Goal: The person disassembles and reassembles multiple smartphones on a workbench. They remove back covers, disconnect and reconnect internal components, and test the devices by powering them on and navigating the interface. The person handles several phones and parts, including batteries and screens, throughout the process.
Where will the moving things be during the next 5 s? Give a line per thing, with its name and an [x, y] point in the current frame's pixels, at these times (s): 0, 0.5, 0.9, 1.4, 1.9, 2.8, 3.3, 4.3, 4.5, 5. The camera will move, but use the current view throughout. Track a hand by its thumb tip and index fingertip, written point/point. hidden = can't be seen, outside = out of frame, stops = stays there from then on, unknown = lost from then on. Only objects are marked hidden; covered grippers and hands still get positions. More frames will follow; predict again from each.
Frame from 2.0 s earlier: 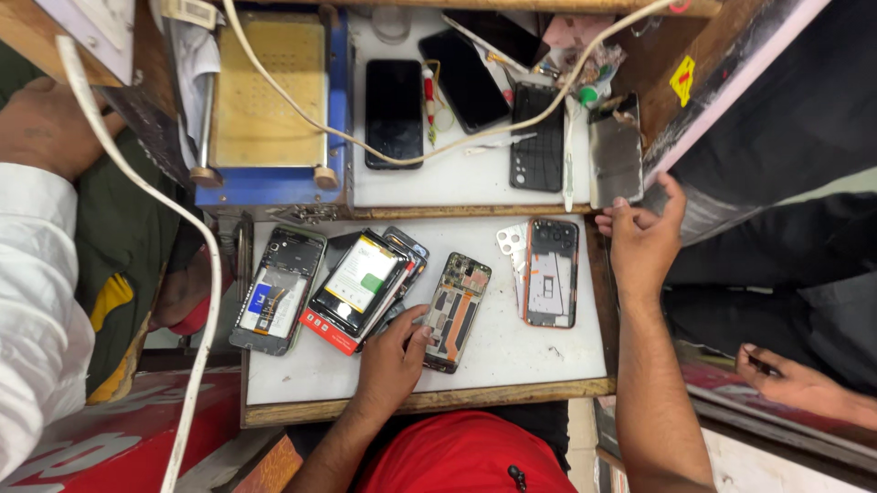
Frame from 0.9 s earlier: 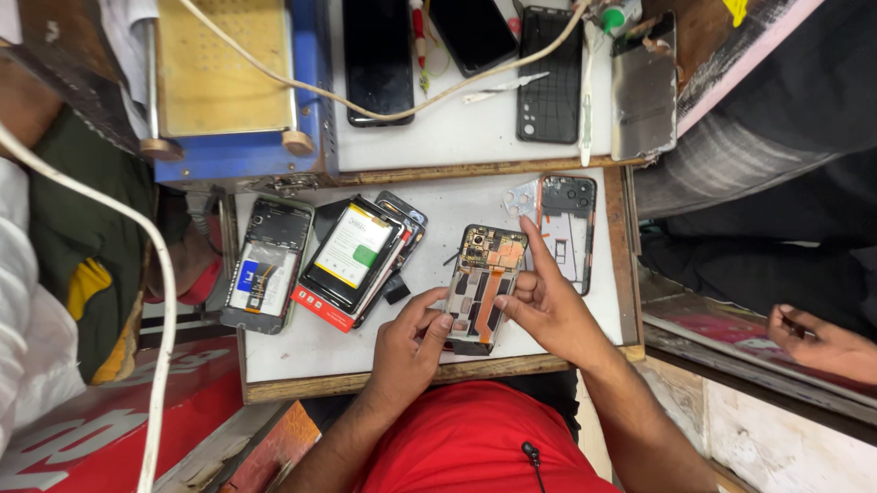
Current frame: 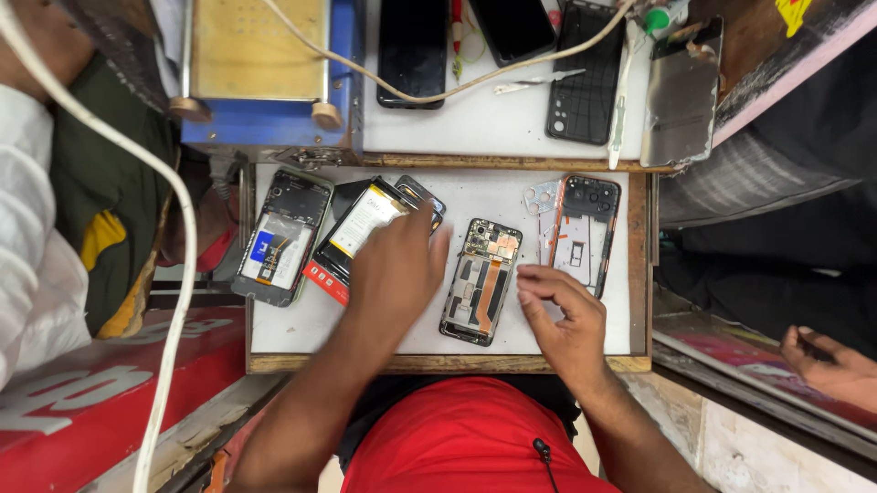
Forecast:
working smartphone in black case: [411, 49] outside outside [520, 234] [524, 256] [513, 245] [506, 245] [509, 238] stops
left hand: [444, 243]/[425, 216] [478, 55]/outside [467, 25]/outside [518, 242]/[488, 171] [449, 304]/[439, 259] [465, 292]/[456, 247] [473, 282]/[473, 238] [452, 274]/[476, 238] [459, 289]/[482, 256] [455, 289]/[477, 256]
right hand: [523, 295]/[522, 286] [513, 306]/[510, 304] [498, 307]/[493, 307] [535, 231]/[486, 215] [560, 232]/[488, 221] [560, 241]/[485, 231] stops

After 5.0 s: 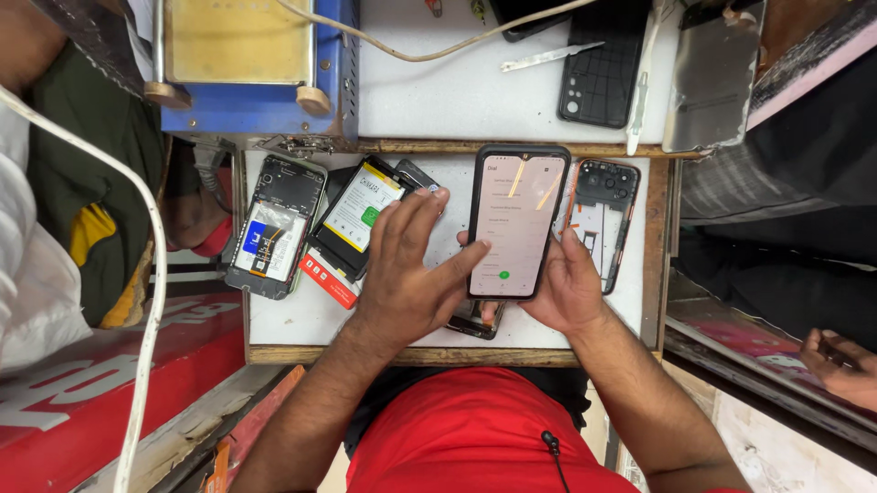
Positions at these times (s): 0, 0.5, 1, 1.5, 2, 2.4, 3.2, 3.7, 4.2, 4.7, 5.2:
stripped phone chassis with orange flex cable: [476, 318] [476, 318] [476, 318] [476, 318] [476, 318] [476, 318] [476, 318] [476, 318] [476, 318] [476, 318] [486, 276]
working smartphone in black case: [517, 222] [513, 227] [518, 225] [516, 227] [512, 231] [510, 233] [511, 233] [512, 226] [475, 109] outside outside
left hand: [460, 271]/[485, 239] [465, 285]/[487, 253] [463, 284]/[486, 251] [462, 278]/[484, 248] [451, 268]/[475, 232] [455, 262]/[476, 228] [454, 266]/[477, 229] [511, 281]/[467, 205] [488, 169]/[419, 54] outside [503, 325]/[476, 265]
right hand: [577, 228]/[496, 213] [572, 231]/[495, 216] [577, 229]/[497, 211] [574, 229]/[497, 212] [571, 234]/[494, 220] [568, 235]/[493, 224] [569, 237]/[497, 224] [553, 236]/[502, 218] [584, 237]/[521, 187] [626, 200]/[594, 175] [618, 229]/[609, 214]

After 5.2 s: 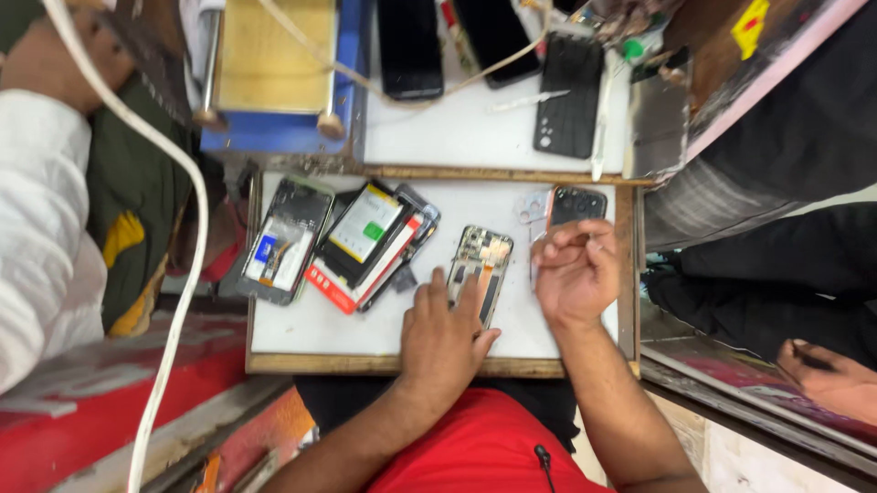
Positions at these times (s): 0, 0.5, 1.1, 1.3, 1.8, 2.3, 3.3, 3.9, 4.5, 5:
stripped phone chassis with orange flex cable: [480, 274] [491, 321] [511, 298] [490, 280] [488, 276] [558, 269] [517, 262] [521, 242] [531, 280] [523, 268]
small crumpled wiping cloth: [630, 16] [630, 16] [630, 16] [630, 16] [630, 16] [671, 0] [525, 255] [545, 253] [513, 291] [538, 266]
left hand: [496, 332]/[470, 274] [443, 331]/[476, 291] [457, 310]/[460, 292] [402, 307]/[401, 292] [390, 190]/[380, 172] [652, 22]/outside [500, 263]/[525, 245] [527, 262]/[542, 245] [511, 293]/[515, 287] [519, 272]/[530, 265]
right hand: [594, 243]/[586, 230] [583, 268]/[577, 219] [599, 208]/[526, 193] [594, 209]/[530, 189] [567, 224]/[506, 206] [578, 221]/[508, 198] [578, 201]/[495, 182] [565, 196]/[493, 175] [572, 188]/[502, 168] [567, 198]/[503, 173]

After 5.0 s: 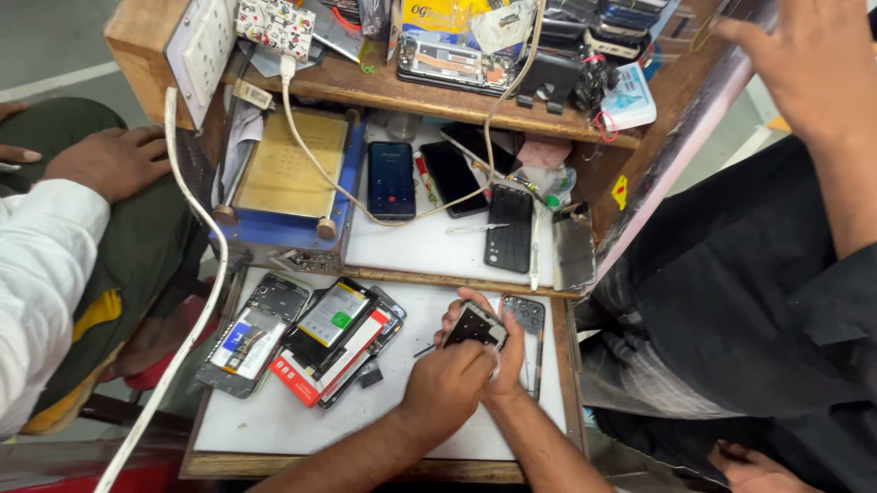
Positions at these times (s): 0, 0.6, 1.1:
small crumpled wiping cloth: [493, 366] [509, 348] [498, 377]
left hand: [478, 370]/[486, 362] [496, 353]/[504, 342] [481, 378]/[491, 368]

